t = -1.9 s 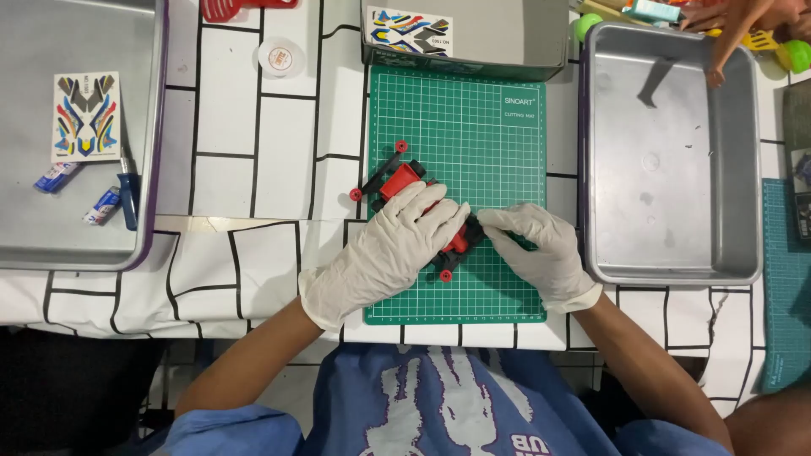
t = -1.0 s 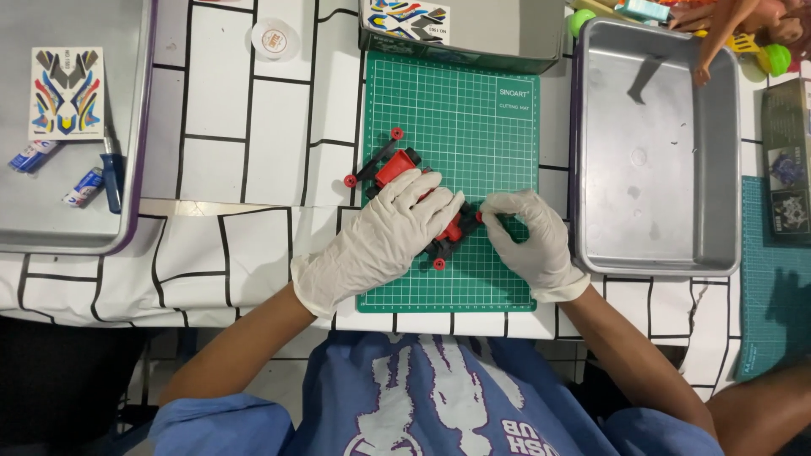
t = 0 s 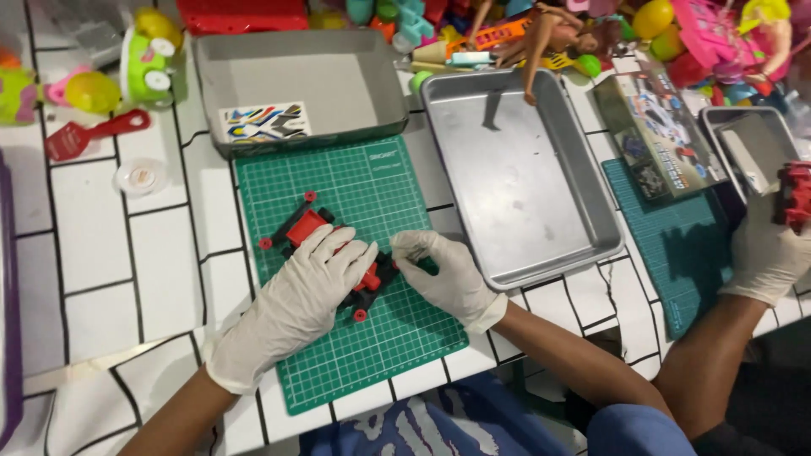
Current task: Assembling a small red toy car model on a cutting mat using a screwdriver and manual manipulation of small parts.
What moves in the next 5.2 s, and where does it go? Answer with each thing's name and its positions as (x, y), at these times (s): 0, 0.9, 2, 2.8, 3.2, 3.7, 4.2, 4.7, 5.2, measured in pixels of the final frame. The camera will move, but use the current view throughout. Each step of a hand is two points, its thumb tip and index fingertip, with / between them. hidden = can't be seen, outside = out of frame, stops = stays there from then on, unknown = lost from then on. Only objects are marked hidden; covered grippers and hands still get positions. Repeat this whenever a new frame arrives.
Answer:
left hand: (336, 287)/(369, 255) (352, 278)/(368, 254) (351, 274)/(367, 253) (351, 272)/(366, 251) (351, 271)/(366, 251) (347, 272)/(364, 253) stops
right hand: (392, 260)/(391, 240) (396, 264)/(392, 248) (412, 258)/(401, 244) (404, 264)/(393, 254) (404, 264)/(394, 255) (405, 266)/(394, 259) (395, 267)/(393, 263) (401, 266)/(395, 260) (395, 259)/(408, 260)

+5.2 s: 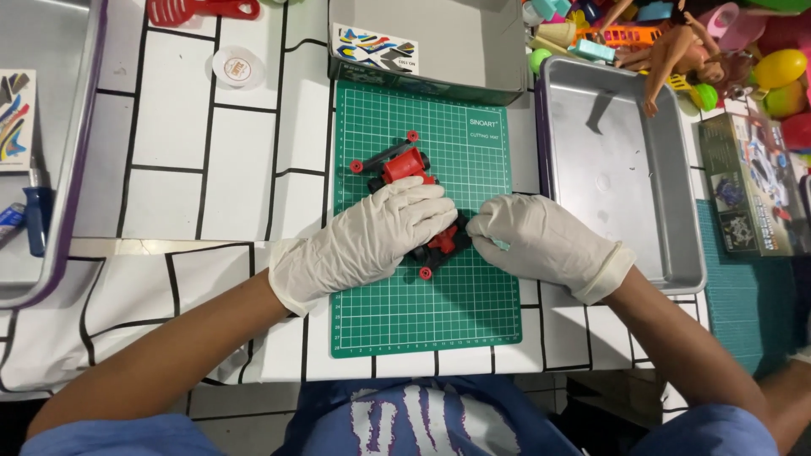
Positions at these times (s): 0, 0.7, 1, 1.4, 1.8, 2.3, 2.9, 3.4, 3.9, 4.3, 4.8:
red toy car: (417, 203) (411, 205) (412, 205) (417, 198) (415, 188) stops
left hand: (413, 237)/(450, 217) (399, 249)/(443, 219) (395, 247)/(447, 216) (404, 232)/(451, 205) (424, 202)/(447, 186) (434, 213)/(446, 192) stops
right hand: (477, 234)/(491, 239) (488, 233)/(504, 249) (626, 171)/(624, 161) (635, 164)/(638, 162) (580, 178)/(575, 172) (444, 251)/(429, 243) (450, 253)/(439, 248) (446, 251)/(432, 245) (446, 252)/(434, 237) (443, 255)/(434, 249) (439, 255)/(435, 247)

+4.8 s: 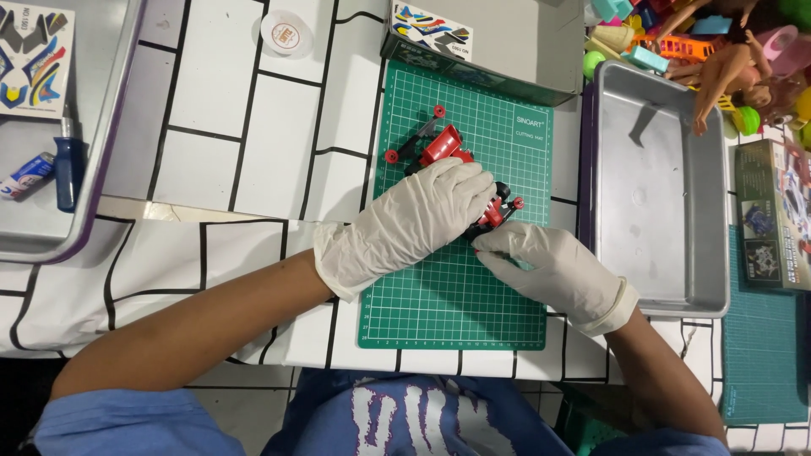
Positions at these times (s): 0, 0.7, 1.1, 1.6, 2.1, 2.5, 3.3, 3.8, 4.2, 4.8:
right hand: (481, 255)/(477, 246) (487, 253)/(475, 243) (484, 255)/(475, 240) (482, 255)/(477, 247) (483, 260)/(474, 241) (504, 270)/(475, 258) (465, 276)/(491, 290) (474, 245)/(472, 227) (475, 246)/(470, 228) (483, 248)/(474, 242)

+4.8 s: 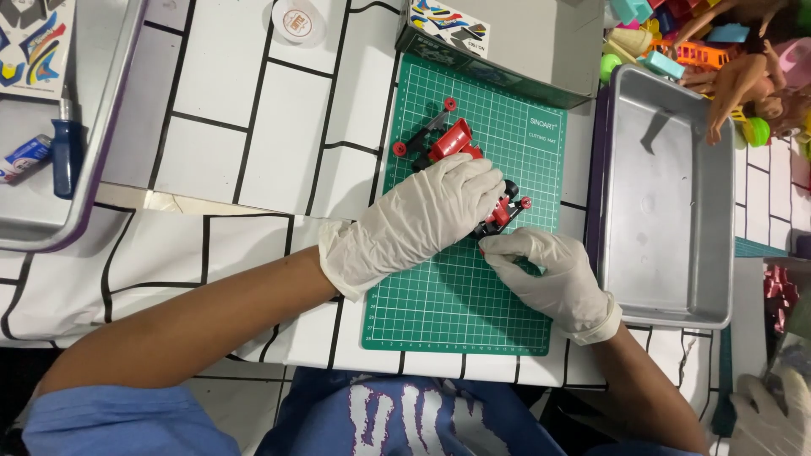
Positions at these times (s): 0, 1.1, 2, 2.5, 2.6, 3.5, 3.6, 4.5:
red toy car: (464, 177) (460, 175) (446, 160) (455, 183) stops
left hand: (483, 202)/(499, 186) (480, 201)/(495, 184) (475, 183)/(487, 166) (473, 204)/(486, 192) stops
right hand: (491, 253)/(483, 247) (494, 253)/(497, 233) (510, 235)/(524, 230) (500, 246)/(507, 231) (499, 246)/(508, 225) (491, 246)/(502, 232) stops

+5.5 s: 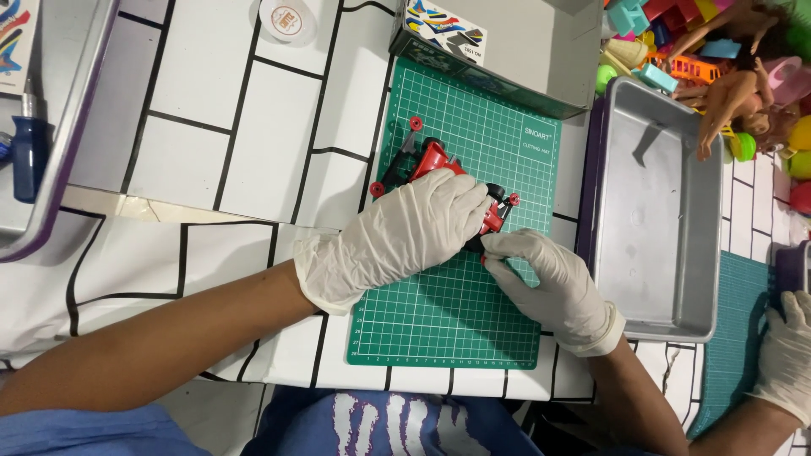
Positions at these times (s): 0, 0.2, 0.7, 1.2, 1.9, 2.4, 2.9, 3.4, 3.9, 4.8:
red toy car: (447, 194) (448, 193) (447, 194) (454, 191) (450, 195) (483, 226) (511, 255) (486, 226) (495, 265) (452, 245)
left hand: (467, 217)/(481, 204) (470, 213)/(480, 203) (470, 213)/(477, 202) (487, 211)/(488, 192) (466, 221)/(494, 200) (484, 269)/(504, 271) (478, 256)/(544, 268) (519, 244)/(528, 160) (481, 296)/(559, 244) (473, 245)/(489, 125)
right hand: (487, 263)/(482, 240) (487, 264)/(482, 239) (486, 273)/(483, 240) (490, 262)/(482, 244) (677, 225)/(678, 217) (680, 186)/(664, 180) (692, 196)/(668, 185) (697, 199)/(673, 186) (696, 225)/(713, 219) (529, 260)/(547, 246)

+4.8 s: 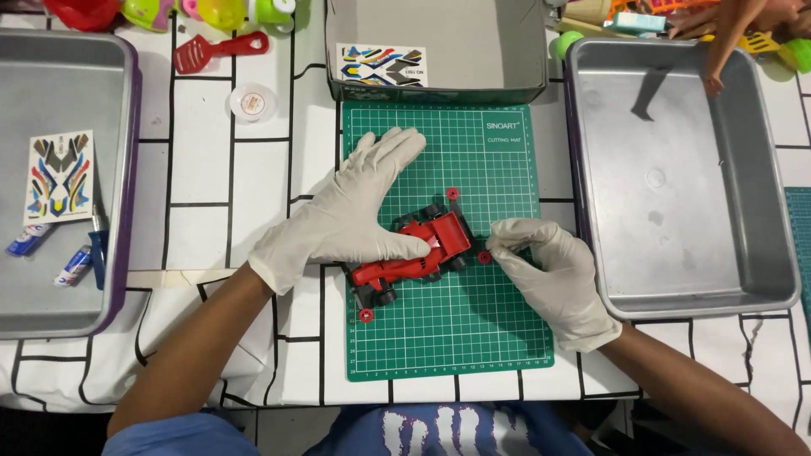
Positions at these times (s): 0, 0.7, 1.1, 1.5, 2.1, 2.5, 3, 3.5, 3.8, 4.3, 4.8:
red toy car: (409, 256) (410, 255) (408, 255) (407, 256) (403, 257) (408, 258) (409, 244) (428, 254) (434, 254) (434, 242) (420, 249)
left hand: (427, 252)/(420, 137) (433, 251)/(421, 142) (433, 250)/(422, 146) (431, 253)/(420, 146) (420, 250)/(424, 154) (418, 239)/(426, 148) (441, 292)/(420, 196) (425, 298)/(474, 233) (407, 271)/(489, 246) (483, 346)/(480, 220) (446, 336)/(471, 242)
right hand: (495, 254)/(502, 237) (490, 255)/(494, 246) (487, 258)/(493, 241) (490, 261)/(490, 243) (484, 256)/(476, 239) (561, 272)/(566, 242) (707, 146)/(715, 139) (716, 145)/(705, 156) (729, 149)/(703, 149) (599, 207)/(584, 197) (501, 289)/(499, 287)

